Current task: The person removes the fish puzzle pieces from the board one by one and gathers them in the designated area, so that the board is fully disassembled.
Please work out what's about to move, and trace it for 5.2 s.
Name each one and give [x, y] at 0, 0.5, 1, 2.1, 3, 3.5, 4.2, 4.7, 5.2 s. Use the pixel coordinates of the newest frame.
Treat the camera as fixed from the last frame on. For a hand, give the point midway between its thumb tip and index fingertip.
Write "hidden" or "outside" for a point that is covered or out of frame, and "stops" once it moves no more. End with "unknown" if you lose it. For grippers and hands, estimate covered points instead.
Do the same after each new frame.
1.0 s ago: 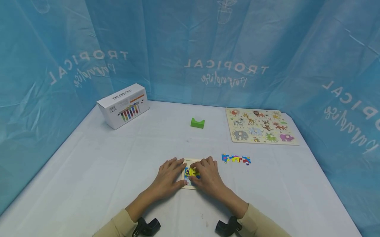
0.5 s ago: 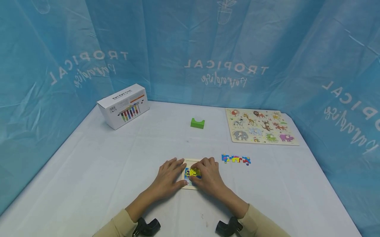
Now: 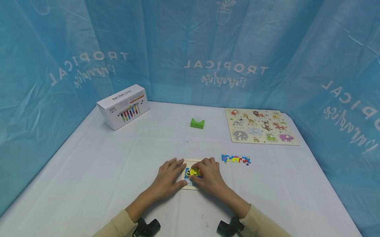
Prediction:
yellow and blue fish-eye puzzle piece: [191, 172] [194, 172] [202, 170] [226, 168] [227, 168] stops
left hand: [182, 172] [182, 172] [182, 172] [182, 172] [182, 173] [182, 173] [182, 171] [187, 172] [191, 172]
right hand: [187, 172] [191, 171] [199, 169] [223, 168] [223, 169] [223, 168] [220, 167] [207, 169] [199, 172]

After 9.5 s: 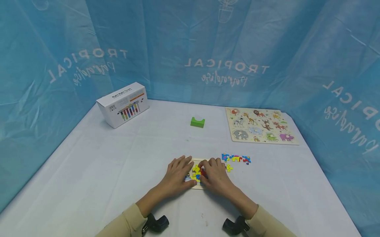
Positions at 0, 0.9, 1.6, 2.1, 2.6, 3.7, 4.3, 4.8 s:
yellow fish-body puzzle piece: [197, 172] [199, 172] [206, 168] [218, 166] [229, 166] [237, 167] stops
right hand: [196, 171] [197, 170] [205, 167] [216, 165] [228, 166] [235, 168] stops

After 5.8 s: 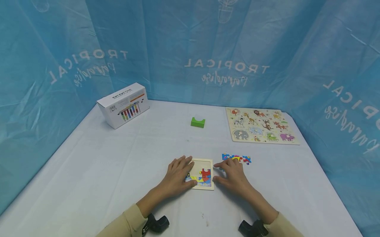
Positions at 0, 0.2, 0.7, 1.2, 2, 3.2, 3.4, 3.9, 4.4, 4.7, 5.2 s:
red fish-tail puzzle piece: [206, 174] [206, 174] [205, 174] [205, 174] [206, 174] [206, 174] [206, 174] [207, 173] [217, 169] [222, 166] [229, 166]
right hand: [210, 172] [207, 173] [204, 173] [204, 173] [204, 173] [204, 173] [204, 173] [206, 172] [215, 168] [220, 167] [228, 166]

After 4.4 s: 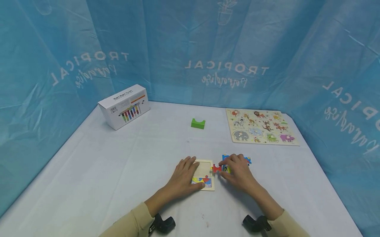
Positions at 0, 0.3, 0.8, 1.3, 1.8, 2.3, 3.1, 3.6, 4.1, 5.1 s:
red fish-tail puzzle piece: [217, 169] [222, 167] [229, 167] [237, 168] [245, 169] [249, 170] stops
right hand: [215, 169] [221, 167] [228, 167] [235, 169] [243, 170] [247, 170] [248, 170] [245, 169] [226, 167] [192, 180]

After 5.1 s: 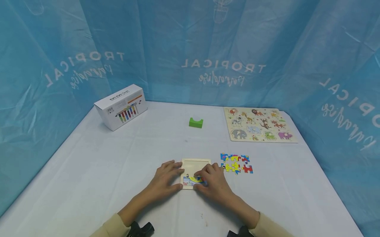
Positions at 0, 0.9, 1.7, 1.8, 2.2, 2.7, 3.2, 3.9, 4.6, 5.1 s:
light blue corner puzzle piece: [188, 180] [187, 181] [187, 181] [187, 181] [187, 181] [187, 181] [187, 181] [188, 180] [194, 176] [199, 176]
right hand: [190, 180] [187, 180] [186, 181] [186, 181] [186, 180] [186, 180] [186, 180] [186, 181] [192, 177] [198, 174]

